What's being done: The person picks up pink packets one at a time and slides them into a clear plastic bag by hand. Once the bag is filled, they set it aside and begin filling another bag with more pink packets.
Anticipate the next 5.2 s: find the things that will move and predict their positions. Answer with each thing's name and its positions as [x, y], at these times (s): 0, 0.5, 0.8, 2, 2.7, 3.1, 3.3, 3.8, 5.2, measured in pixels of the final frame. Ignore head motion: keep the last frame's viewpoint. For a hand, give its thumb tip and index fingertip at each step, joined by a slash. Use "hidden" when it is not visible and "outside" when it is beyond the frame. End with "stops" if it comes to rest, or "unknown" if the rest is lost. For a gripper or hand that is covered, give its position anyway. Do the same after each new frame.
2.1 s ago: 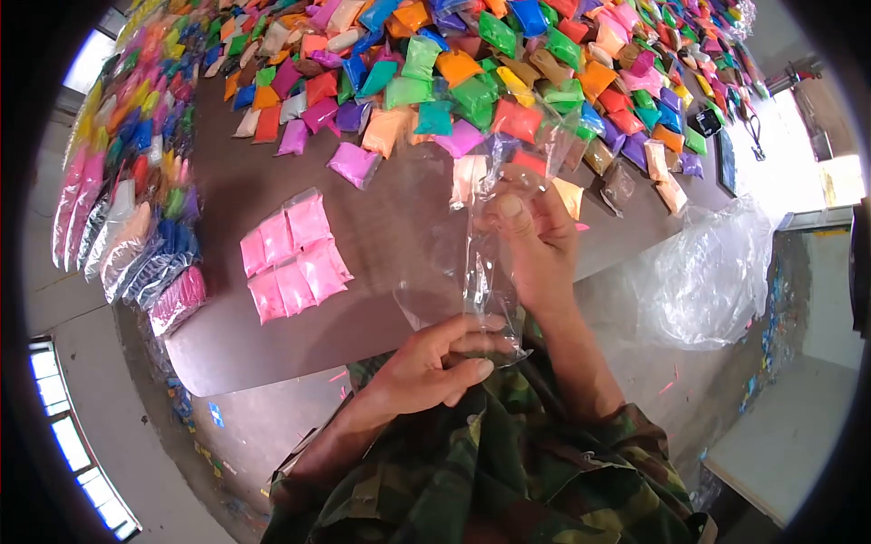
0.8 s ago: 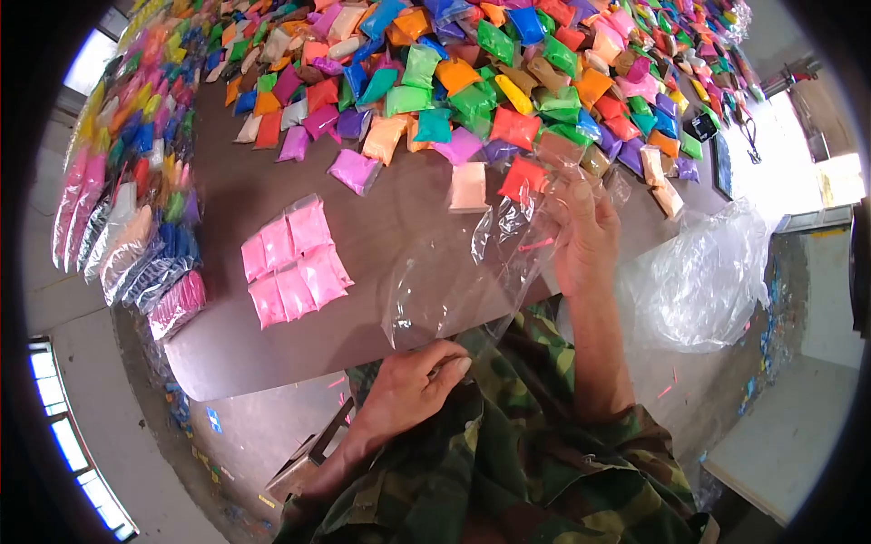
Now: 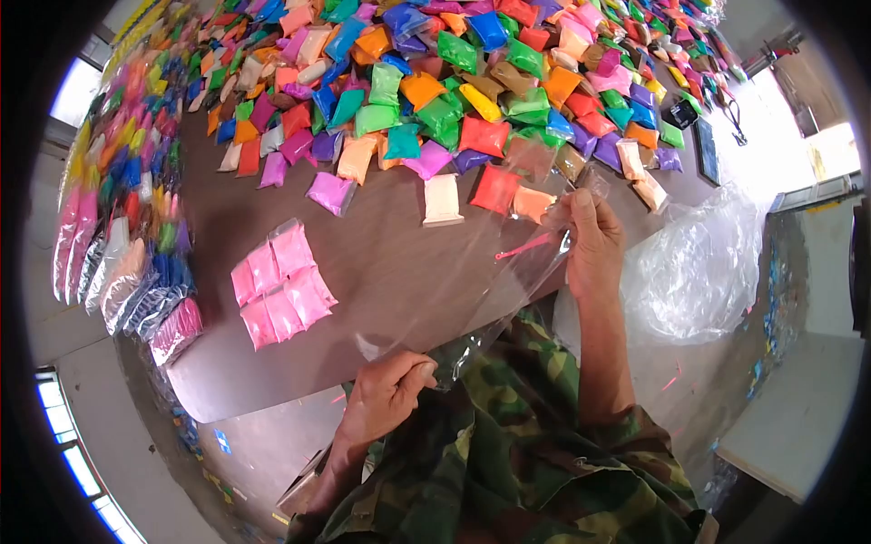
clear plastic bag: [483, 265] [479, 264] [478, 265] [437, 266] [416, 289] [419, 289] [421, 294] [417, 300] [433, 285]
pale peach packet: [441, 199] [441, 199] [441, 199] [441, 199] [441, 199] [441, 199] [441, 199] [441, 199] [576, 150]
left hand: [428, 368]/[430, 368] [422, 357]/[426, 356] [421, 364]/[427, 361] [445, 261]/[464, 248] [426, 256]/[440, 195] [425, 234]/[428, 187] [422, 232]/[421, 188] [409, 239]/[403, 200] [405, 227]/[386, 192]
right hand: [585, 194]/[563, 197] [574, 206]/[558, 205] [575, 196]/[554, 192] [481, 195]/[474, 180] [418, 284]/[462, 204] [448, 269]/[464, 232] [453, 271]/[459, 240] [447, 273]/[451, 244] [570, 185]/[580, 171]

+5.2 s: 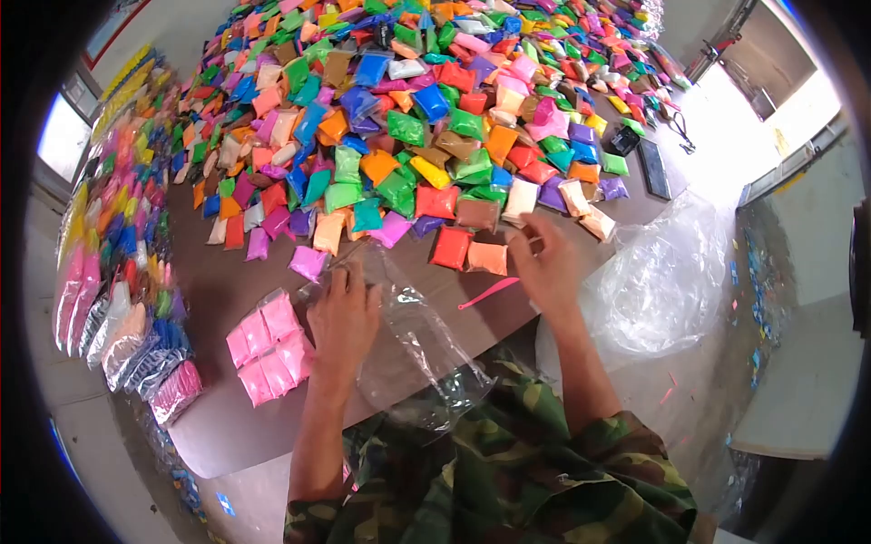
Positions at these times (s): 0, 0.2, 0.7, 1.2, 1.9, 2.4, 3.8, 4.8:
clear plastic bag: [406, 337] [410, 339] [396, 326] [392, 329] [396, 283] [383, 287] [378, 288] [368, 296]
left hand: [376, 290]/[356, 260] [375, 300]/[363, 276] [382, 293]/[367, 264] [380, 294]/[365, 264] [400, 322]/[392, 296] [390, 343]/[387, 316] [426, 376]/[407, 331] [291, 366]/[281, 342]
right hand: [513, 234]/[523, 220] [513, 268]/[516, 252] [419, 361]/[430, 306] [449, 356]/[450, 328] [446, 344]/[452, 318] [423, 345]/[433, 309] [410, 294]/[408, 274] [403, 277]/[397, 269]

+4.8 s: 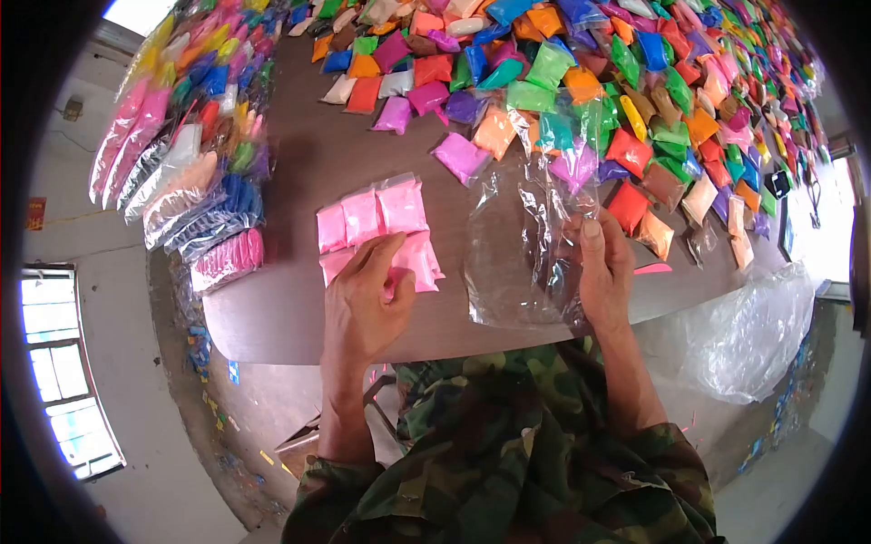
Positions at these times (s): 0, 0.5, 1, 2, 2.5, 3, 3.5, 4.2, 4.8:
clear plastic bag: [533, 224] [538, 222] [537, 218] [554, 217] [556, 222] [553, 224] [548, 230] stops
pink packet: [415, 262] [488, 263] [536, 289] [567, 305] [571, 316] [570, 314] [563, 310] stops
pink packet: [435, 267] [435, 267] [435, 267] [435, 267] [435, 267] [435, 267] [435, 267] [453, 284] [536, 277]
left hand: [405, 275]/[401, 242] [471, 277]/[460, 264] [514, 305]/[521, 288] [543, 309]/[564, 291] [553, 318]/[572, 301] [549, 322]/[566, 307] [467, 295]/[456, 265] [441, 291]/[436, 257] [522, 290]/[508, 273]
right hand: [592, 222]/[575, 207] [595, 221]/[575, 203] [594, 224]/[572, 207] [606, 294]/[606, 265] [601, 290]/[606, 265] stops

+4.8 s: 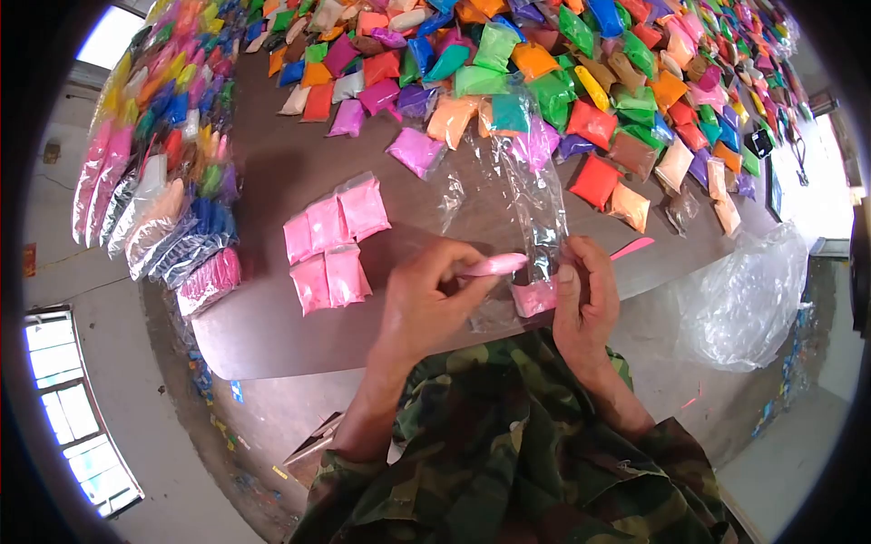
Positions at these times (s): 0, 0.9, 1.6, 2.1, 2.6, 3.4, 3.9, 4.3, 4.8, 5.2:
clear plastic bag: [510, 218] [514, 211] [518, 206] [518, 210] [512, 213] [517, 210] [515, 206] [511, 201] [517, 202] [520, 197]
pink packet: [495, 265] [542, 274] [553, 277] [540, 278] stops
pink packet: [346, 275] [346, 275] [346, 275] [346, 275] [342, 268] [444, 244] [486, 246] [489, 254] [533, 261] [545, 256]
left hand: [488, 280]/[472, 263] [523, 291]/[529, 264] [534, 301]/[543, 277] [378, 287]/[357, 269] [341, 296]/[333, 272] [431, 263]/[420, 221] [478, 258]/[472, 239] [471, 272]/[474, 255] [495, 269]/[517, 247] [502, 269]/[523, 248]

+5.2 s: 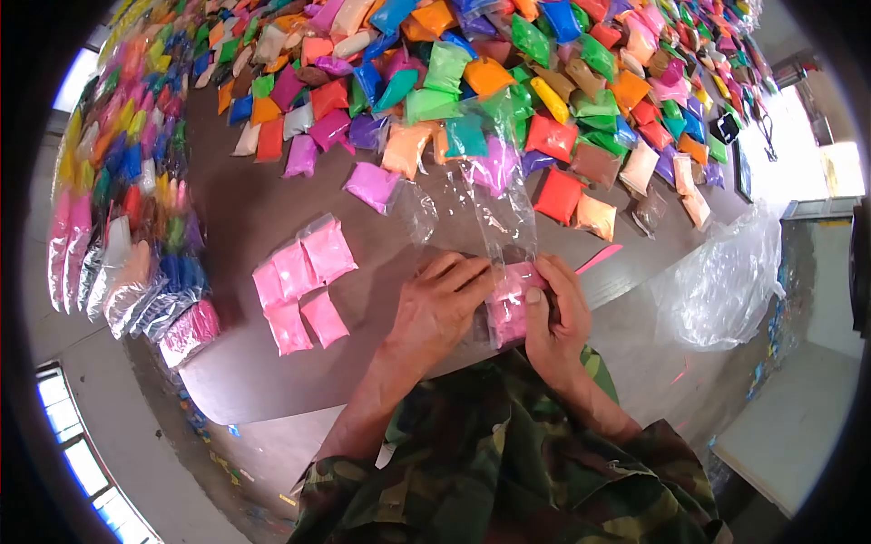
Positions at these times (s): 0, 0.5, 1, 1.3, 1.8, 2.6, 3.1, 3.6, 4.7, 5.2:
pink packet: [325, 320] [325, 320] [325, 320] [320, 316] [359, 333] [484, 265] [520, 269] [518, 266] [508, 269] [511, 268]
pink packet: [287, 328] [287, 328] [287, 328] [287, 328] [287, 328] [287, 328] [287, 328] [287, 328] [345, 323] [479, 243]
left hand: [472, 298]/[490, 276] [478, 311]/[497, 277] [374, 318]/[354, 305] [355, 335]/[346, 329] [368, 341]/[344, 319] [468, 284]/[469, 256] [484, 284]/[503, 264] [485, 291]/[500, 262] [339, 339]/[328, 317] [466, 257]/[459, 234]
right hand: [532, 291]/[540, 263] [537, 292]/[543, 265] [537, 290]/[545, 263] [537, 290]/[544, 265] [536, 292]/[544, 267] [535, 290]/[547, 262] [540, 286]/[548, 252] [546, 277]/[543, 256] stops

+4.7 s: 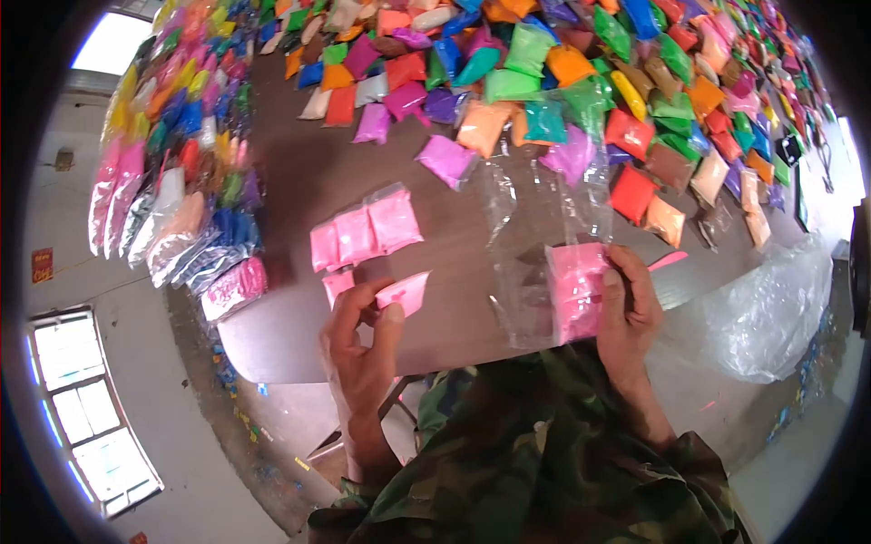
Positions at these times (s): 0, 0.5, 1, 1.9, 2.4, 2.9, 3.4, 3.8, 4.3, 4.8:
pink packet: [577, 306] [579, 310] [580, 309] [581, 309] [581, 314] [577, 316] [580, 320] stops
pink packet: [577, 284] [578, 287] [578, 285] [580, 290] [581, 292] [576, 293] [578, 299] stops
pink packet: [577, 260] [582, 259] [584, 258] [583, 264] [581, 269] [573, 271] [578, 278] [581, 279] stops
pink packet: [403, 294] [550, 230] [561, 234] [585, 239] [584, 245] [574, 247] [573, 252] [576, 252] [583, 260] [583, 261]
pink packet: [338, 286] [338, 286] [338, 286] [338, 286] [338, 286] [340, 292] [430, 306] [556, 223] [586, 235] [588, 235]
left hand: [394, 310]/[386, 286] [537, 241]/[533, 217] [545, 243]/[554, 222] [546, 252]/[573, 228] [543, 256]/[577, 228] [350, 298]/[324, 278] [432, 311]/[407, 271] [556, 235]/[542, 207] [552, 243]/[570, 226] [555, 240]/[578, 226]
right hand: [610, 275]/[611, 253] [612, 274]/[614, 252] [612, 274]/[614, 254] [605, 260]/[613, 229] [610, 249]/[613, 226] [605, 253]/[607, 233] [607, 254]/[606, 232] [608, 251]/[612, 221] [616, 235]/[613, 213] [610, 231]/[612, 214]

